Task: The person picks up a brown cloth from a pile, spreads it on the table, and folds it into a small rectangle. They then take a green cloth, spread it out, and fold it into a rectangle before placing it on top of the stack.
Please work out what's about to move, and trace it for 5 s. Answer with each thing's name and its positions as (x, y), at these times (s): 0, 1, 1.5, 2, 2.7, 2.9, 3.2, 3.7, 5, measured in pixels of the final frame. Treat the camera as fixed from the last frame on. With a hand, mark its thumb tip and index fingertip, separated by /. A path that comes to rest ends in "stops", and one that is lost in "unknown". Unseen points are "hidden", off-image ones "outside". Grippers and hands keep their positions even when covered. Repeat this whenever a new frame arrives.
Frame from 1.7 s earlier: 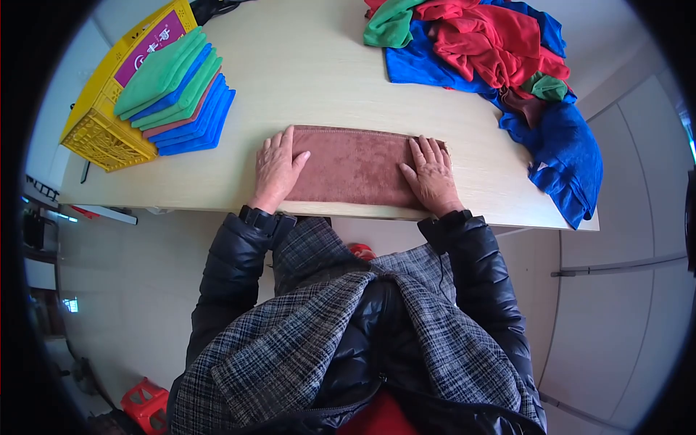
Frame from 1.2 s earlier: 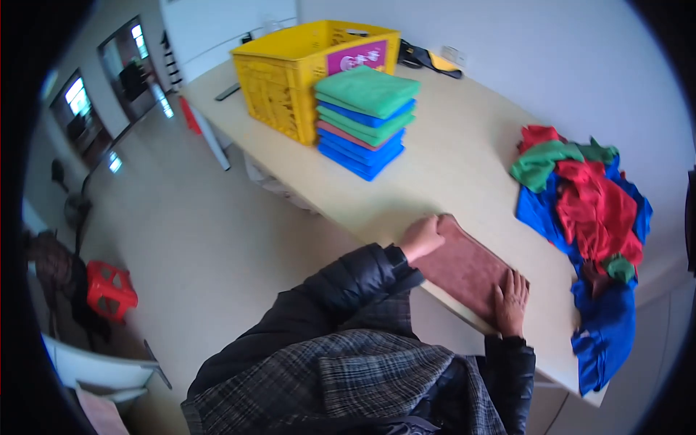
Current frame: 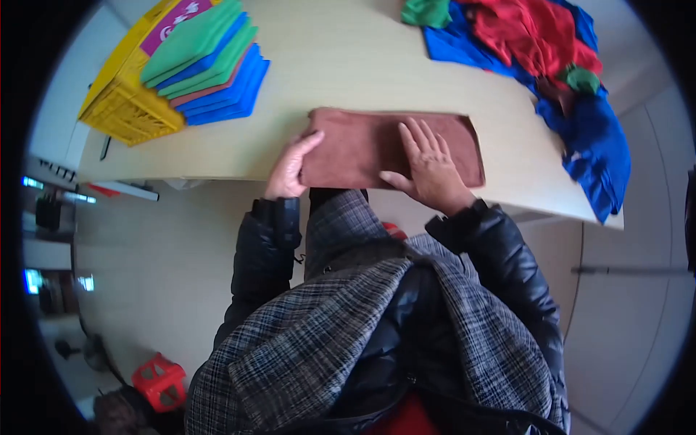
brown cloth: (386, 148) (399, 140) (448, 148) (452, 157) (436, 148) (432, 149) (434, 149) (426, 150) (428, 143)
left hand: (321, 134)/(331, 129) (376, 101)/(381, 92) (466, 123)/(459, 118) (439, 136)/(436, 122) (429, 174)/(428, 131) (431, 175)/(425, 130) (425, 179)/(417, 135) (394, 128)/(390, 107) (422, 156)/(414, 124)
right hand: (390, 166)/(406, 123) (388, 148)/(398, 119) (419, 214)/(417, 186) (419, 215)/(420, 186) (418, 140)/(426, 115) (427, 137)/(437, 113) (463, 140)/(472, 124) (459, 164)/(461, 151) (449, 147)/(464, 122)

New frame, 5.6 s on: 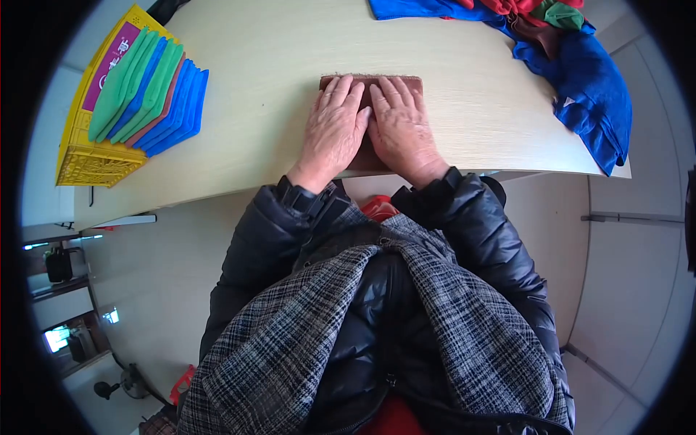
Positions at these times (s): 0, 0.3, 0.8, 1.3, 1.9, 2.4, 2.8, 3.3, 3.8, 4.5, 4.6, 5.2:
stack of folded cloths: (150, 94) (150, 94) (150, 94) (150, 94) (150, 94) (150, 94) (150, 94) (150, 94) (150, 94) (150, 88) (153, 80) (164, 46)
left hand: (370, 112)/(359, 84) (372, 108)/(364, 79) (324, 115)/(309, 96) (333, 153)/(318, 154) (327, 151)/(310, 153) (394, 135)/(373, 89) (390, 137)/(367, 92) (386, 136)/(358, 93) (292, 122)/(258, 88) (142, 109)/(166, 118) (144, 99)/(169, 117) (159, 58)/(172, 87)
right hand: (372, 118)/(380, 85) (371, 115)/(386, 82) (380, 118)/(393, 86) (359, 121)/(378, 88) (361, 124)/(378, 89) (365, 135)/(377, 92) (365, 128)/(387, 86) (376, 119)/(395, 80) (372, 122)/(385, 85) (369, 128)/(376, 93) (369, 127)/(375, 93) (364, 127)/(370, 92)

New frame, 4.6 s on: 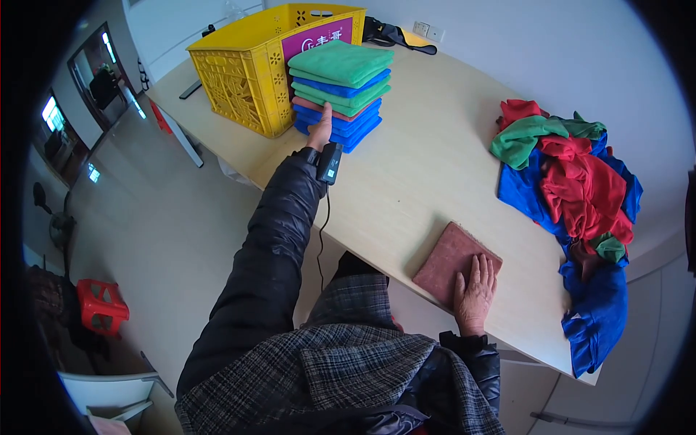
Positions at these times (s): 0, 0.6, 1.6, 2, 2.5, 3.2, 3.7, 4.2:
stack of folded cloths: (340, 94) (363, 76) stops
left hand: (327, 101)/(318, 128) (353, 81)/(334, 108) (470, 274)/(473, 247) (471, 277)/(473, 243) (460, 288)/(470, 257) (449, 261)/(461, 239) unknown
right hand: (461, 276)/(478, 257) (459, 274)/(475, 254) (467, 268)/(484, 251) (466, 266)/(487, 251) (473, 267)/(495, 254) (464, 275)/(483, 257) (464, 254)/(480, 237) (481, 262)/(500, 249)

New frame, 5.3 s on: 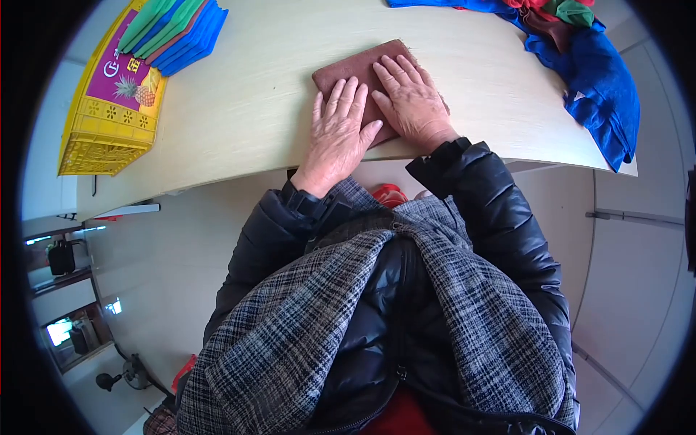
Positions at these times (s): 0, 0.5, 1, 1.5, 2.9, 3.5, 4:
left hand: (381, 123)/(363, 83) (372, 140)/(363, 108) (368, 129)/(361, 102) (369, 135)/(359, 105) (370, 105)/(359, 75) (368, 104)/(358, 76) (362, 105)/(355, 78)
right hand: (375, 92)/(378, 63) (379, 94)/(383, 62) (381, 94)/(388, 63) (381, 96)/(387, 63) (379, 96)/(388, 65) (384, 83)/(392, 55) (423, 94)/(430, 68)

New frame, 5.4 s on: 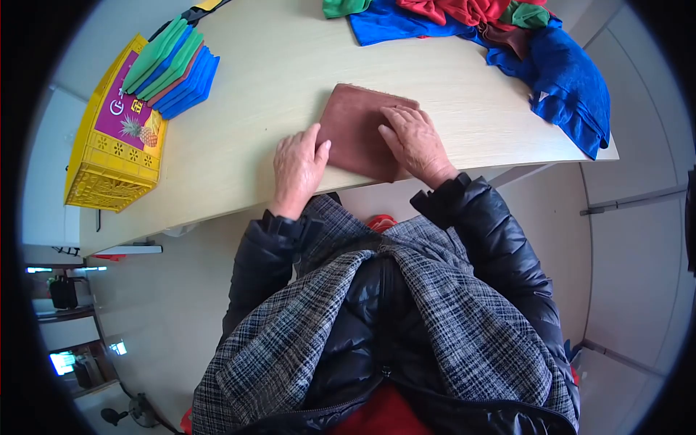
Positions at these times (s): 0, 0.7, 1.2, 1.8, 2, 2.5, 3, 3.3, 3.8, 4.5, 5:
brown cloth: (368, 130) (365, 132) (365, 132) (365, 132) (365, 132) (365, 132) (365, 132) (365, 132) (365, 132) (320, 171) (202, 151)
left hand: (327, 146)/(317, 126) (374, 127)/(361, 100) (438, 222)/(469, 201) outside/(483, 382) (442, 384)/(498, 309) (371, 104)/(366, 76) (380, 129)/(366, 99) (380, 130)/(362, 97) unknown
right hand: (385, 129)/(387, 109) (365, 131)/(375, 100) (363, 134)/(374, 101) (364, 135)/(375, 103) (360, 135)/(372, 103) (365, 134)/(375, 103) (368, 132)/(376, 104) (368, 131)/(374, 102) (356, 142)/(365, 107) (338, 156)/(342, 121) (388, 146)/(388, 121)

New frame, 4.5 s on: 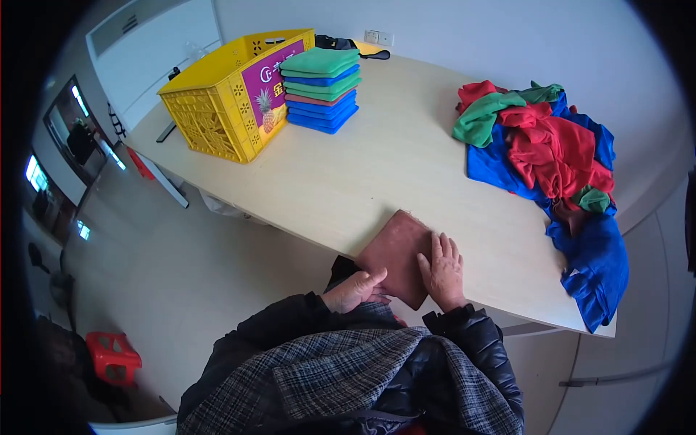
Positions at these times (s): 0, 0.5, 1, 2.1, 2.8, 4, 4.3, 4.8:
brown cloth: (399, 258) (336, 183) (328, 44) (309, 55) stops
green cloth: (482, 117) (482, 117) (482, 117) (492, 116) (503, 106) (412, 220) (424, 222) (479, 251)
left hand: (386, 277)/(396, 279) (319, 159)/(329, 158) (308, 32)/(311, 33) (480, 144)/(477, 138) (497, 80)/(496, 83) (430, 99)/(438, 95) (408, 97)/(412, 94) (424, 158)/(420, 157)
right hand: (423, 256)/(439, 233) (457, 268)/(466, 250) (460, 265)/(470, 246) (488, 271)/(502, 256) (486, 273)/(501, 260) (423, 265)/(408, 265) (508, 251)/(502, 247) (560, 247)/(556, 244)

